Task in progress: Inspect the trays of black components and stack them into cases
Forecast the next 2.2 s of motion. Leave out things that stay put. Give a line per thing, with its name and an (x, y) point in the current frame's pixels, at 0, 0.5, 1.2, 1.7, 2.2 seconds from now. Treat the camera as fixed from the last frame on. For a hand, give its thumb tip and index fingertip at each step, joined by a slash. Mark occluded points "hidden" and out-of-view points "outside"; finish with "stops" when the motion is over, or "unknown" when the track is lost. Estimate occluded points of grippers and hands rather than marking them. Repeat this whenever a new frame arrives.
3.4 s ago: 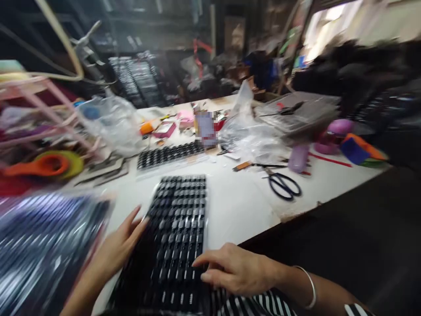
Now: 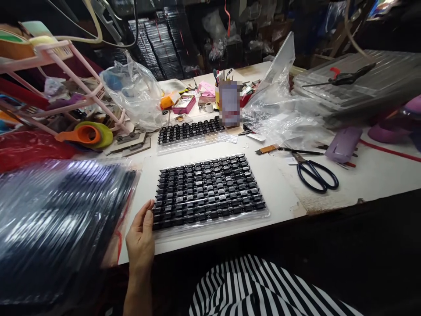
tray of black components: (207, 190) (203, 192) (196, 193) (202, 194) (209, 199)
left hand: (151, 211)/(150, 201) (148, 212)/(148, 202) (149, 213)/(148, 201) (152, 206)/(149, 198) (153, 193)/(152, 186)

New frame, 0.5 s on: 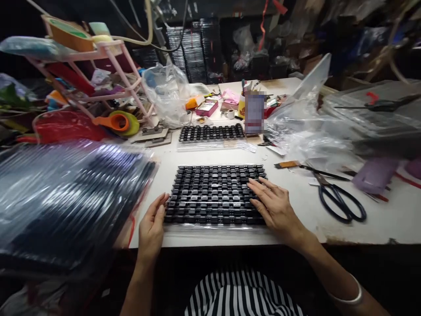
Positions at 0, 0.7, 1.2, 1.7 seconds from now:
tray of black components: (217, 195) (210, 195) (215, 197) (221, 203)
left hand: (165, 203)/(165, 194) (167, 204)/(165, 193) (170, 198)/(166, 190) (172, 186)/(170, 179)
right hand: (255, 200)/(248, 186) (245, 193)/(240, 182) (281, 194)/(274, 183) (273, 184)/(269, 174)

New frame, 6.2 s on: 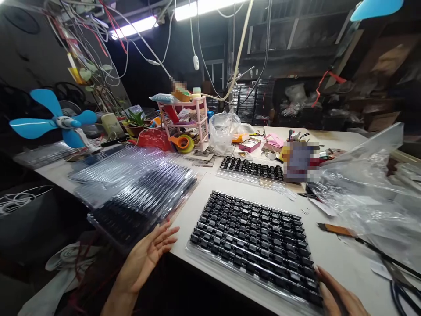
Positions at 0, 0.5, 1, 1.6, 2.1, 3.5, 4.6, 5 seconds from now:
clear ribbed plastic tray: (145, 184) (167, 193) (210, 198) (253, 233) (250, 233) (253, 228) (254, 229) (255, 233)
left hand: (161, 227)/(170, 222) (200, 215)/(201, 212) (204, 213)/(203, 200) (203, 214)/(204, 203) (208, 212)/(209, 202) (228, 218)/(227, 201) (215, 208)/(216, 197) (222, 212)/(219, 198)

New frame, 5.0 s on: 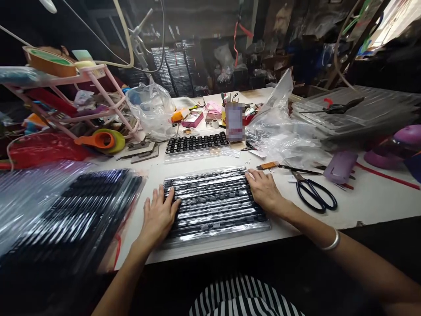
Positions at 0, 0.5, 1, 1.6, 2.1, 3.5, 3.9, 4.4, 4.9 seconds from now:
tray of black components: (212, 203) (212, 203) (212, 203) (212, 203) (212, 203) (212, 203) (212, 203) (212, 203) (217, 225)
clear ribbed plastic tray: (212, 202) (213, 202) (213, 203) (212, 201) (212, 201) (207, 204) (208, 203) (209, 203) (216, 222)
left hand: (178, 199)/(172, 187) (205, 199)/(195, 180) unknown
right hand: (253, 183)/(243, 175) (207, 168)/(211, 167) (201, 167)/(209, 169) (213, 166)/(215, 164) (220, 159)/(232, 166) (243, 175)/(239, 166) (244, 174)/(240, 165) (245, 176)/(240, 168) (265, 205)/(247, 193)

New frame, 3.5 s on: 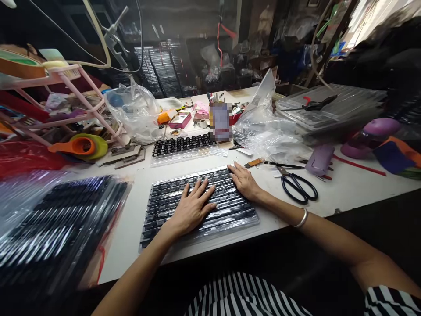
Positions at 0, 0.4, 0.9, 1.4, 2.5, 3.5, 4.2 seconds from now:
tray of black components: (196, 206) (196, 206) (196, 206) (205, 227) (194, 211) (192, 207) (192, 207)
clear ribbed plastic tray: (196, 205) (197, 204) (197, 205) (205, 223) (194, 212) hidden hidden
left hand: (215, 205)/(215, 186) (223, 202)/(220, 182) (224, 200)/(222, 182) (144, 251)/(155, 228) (145, 193)/(142, 205) (191, 199)/(186, 183) (189, 197)/(187, 182)
right hand: (230, 174)/(227, 165) (232, 173)/(228, 165) (232, 175)/(228, 167) (253, 202)/(235, 191) (230, 181)/(235, 182) (227, 169)/(227, 173) (216, 219)/(209, 189)

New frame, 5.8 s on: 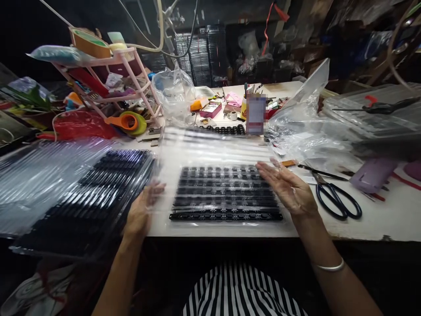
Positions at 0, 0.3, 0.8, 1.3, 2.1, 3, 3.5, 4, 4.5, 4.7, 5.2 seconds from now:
clear ribbed plastic tray: (217, 169) (242, 144) (243, 141) (247, 145) (246, 141) (233, 126) (231, 143) (319, 94) (194, 127) (179, 117) (181, 121)
left hand: (153, 189)/(163, 181) (175, 185)/(184, 183) (178, 183)/(182, 183) (179, 185)/(182, 186) (179, 188)/(193, 190) (252, 182)/(252, 174) (202, 158)/(199, 160) (246, 187)/(247, 168) (188, 166)/(190, 167) (173, 169)/(178, 168) (172, 172)/(176, 171)
right hand: (279, 170)/(271, 156) (290, 167)/(280, 161) (293, 173)/(286, 164) (294, 175)/(287, 163) (294, 176)/(287, 163) (298, 176)/(301, 164) (315, 175)/(310, 166) (277, 179)/(281, 174) (263, 185)/(258, 183) (260, 188)/(259, 190) (261, 193)/(261, 195)

